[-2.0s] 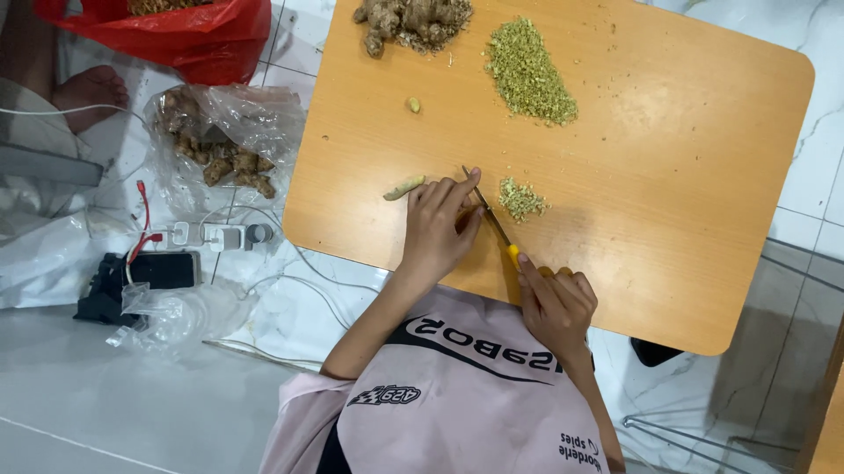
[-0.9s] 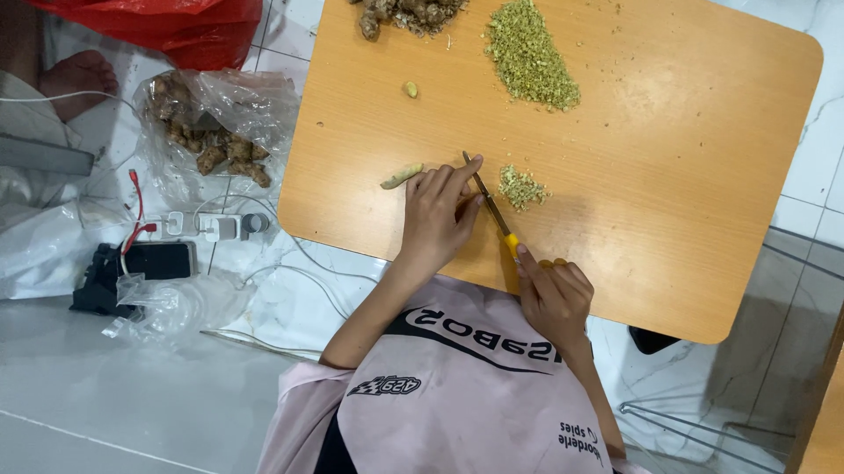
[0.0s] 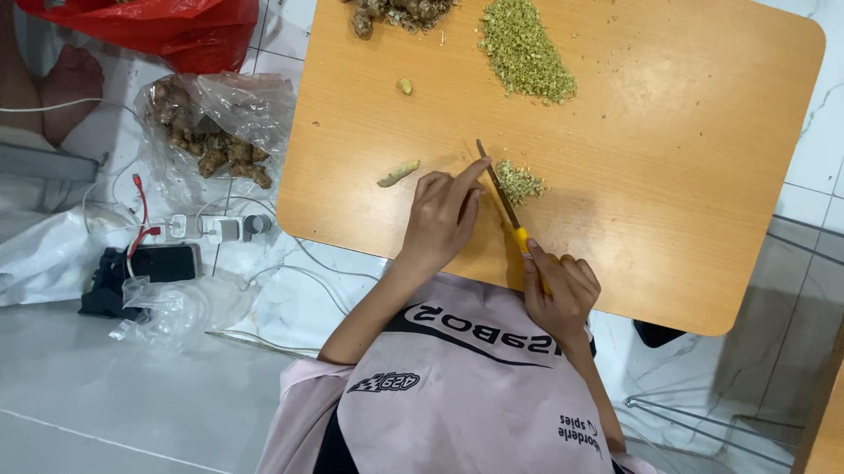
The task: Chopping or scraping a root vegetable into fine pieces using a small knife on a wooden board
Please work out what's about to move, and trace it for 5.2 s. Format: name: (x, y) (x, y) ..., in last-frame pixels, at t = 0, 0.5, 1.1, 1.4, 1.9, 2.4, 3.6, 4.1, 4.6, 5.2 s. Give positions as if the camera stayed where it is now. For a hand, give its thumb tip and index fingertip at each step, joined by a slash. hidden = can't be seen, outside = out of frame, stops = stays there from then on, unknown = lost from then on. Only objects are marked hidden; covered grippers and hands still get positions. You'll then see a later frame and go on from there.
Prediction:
yellow-handled knife: (517, 225) (514, 228) (520, 226) (513, 230) (507, 231) (508, 230) (518, 228) (579, 219) (591, 221) (579, 227)
left hand: (476, 189)/(487, 160) (472, 191)/(477, 170) (483, 201)/(492, 181) (478, 201)/(487, 183) (471, 196)/(486, 173) (469, 197)/(487, 175) (486, 191)/(491, 159) (519, 188)/(542, 162) (521, 184)/(552, 162) (528, 217)/(553, 211)
right hand: (532, 253)/(528, 240) (532, 255)/(526, 242) (538, 255)/(537, 241) (534, 257)/(530, 243) (529, 257)/(525, 243) (532, 255)/(526, 242) (540, 256)/(537, 243) (595, 259)/(601, 244) (614, 257)/(620, 241) (609, 253)/(611, 240)

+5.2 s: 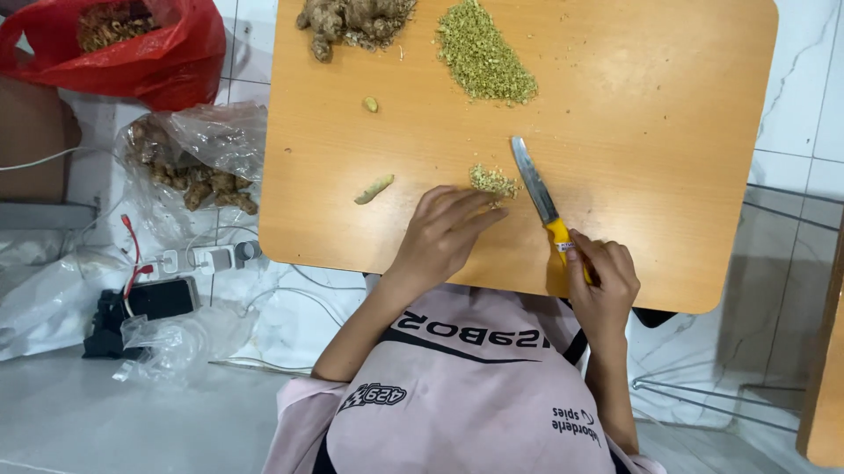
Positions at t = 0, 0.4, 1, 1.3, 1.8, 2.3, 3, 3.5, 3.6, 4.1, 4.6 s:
wooden lap table used as a cutting board: (512, 124) (512, 124) (512, 124) (512, 124) (512, 124) (512, 124) (479, 177) (485, 195) (490, 189) (500, 165) (467, 134)
left hand: (483, 219)/(506, 211) (450, 253)/(461, 239) (356, 292)/(347, 270) (370, 270)/(363, 258) (366, 267)/(363, 255) (353, 284)/(353, 275) (263, 227)/(265, 210) (297, 261)/(285, 240) (298, 258)/(285, 236) (288, 217)/(250, 195) (371, 204)/(372, 185)
right hand: (573, 245)/(573, 231) (722, 260)/(714, 269) (601, 285)/(628, 288) (549, 296)/(566, 296) (551, 341)/(561, 339) (608, 329)/(612, 326) (731, 280)/(721, 260) (704, 294)/(730, 272) (708, 291)/(731, 271) (728, 279)/(747, 270) (536, 244)/(558, 247)

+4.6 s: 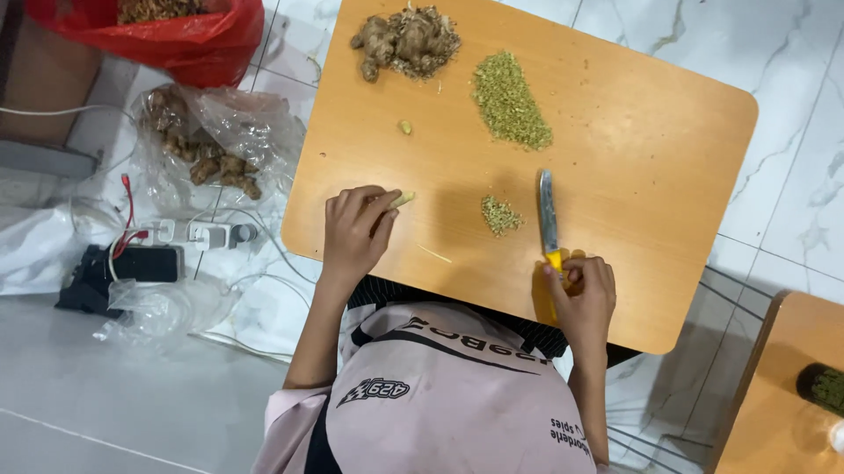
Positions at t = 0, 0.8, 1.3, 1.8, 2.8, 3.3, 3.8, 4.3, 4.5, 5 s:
yellow-handled knife: (553, 248) (503, 268) (550, 209) (547, 231) (505, 287) (501, 281) (498, 285) (497, 288) (496, 284) (501, 290)
left hand: (397, 210)/(401, 193) (432, 253)/(429, 242) (444, 243)/(450, 233) (444, 245)/(450, 239) (454, 249)/(462, 246) (453, 250)/(465, 244) stops
right hand: (543, 266)/(562, 271) (512, 282)/(509, 268) (557, 216)/(559, 206) (551, 238)/(552, 222) (516, 294)/(512, 283) (513, 283)/(509, 275) (506, 293)/(508, 281) (512, 289)/(506, 284) (514, 282)/(508, 284) (513, 296)/(512, 284)

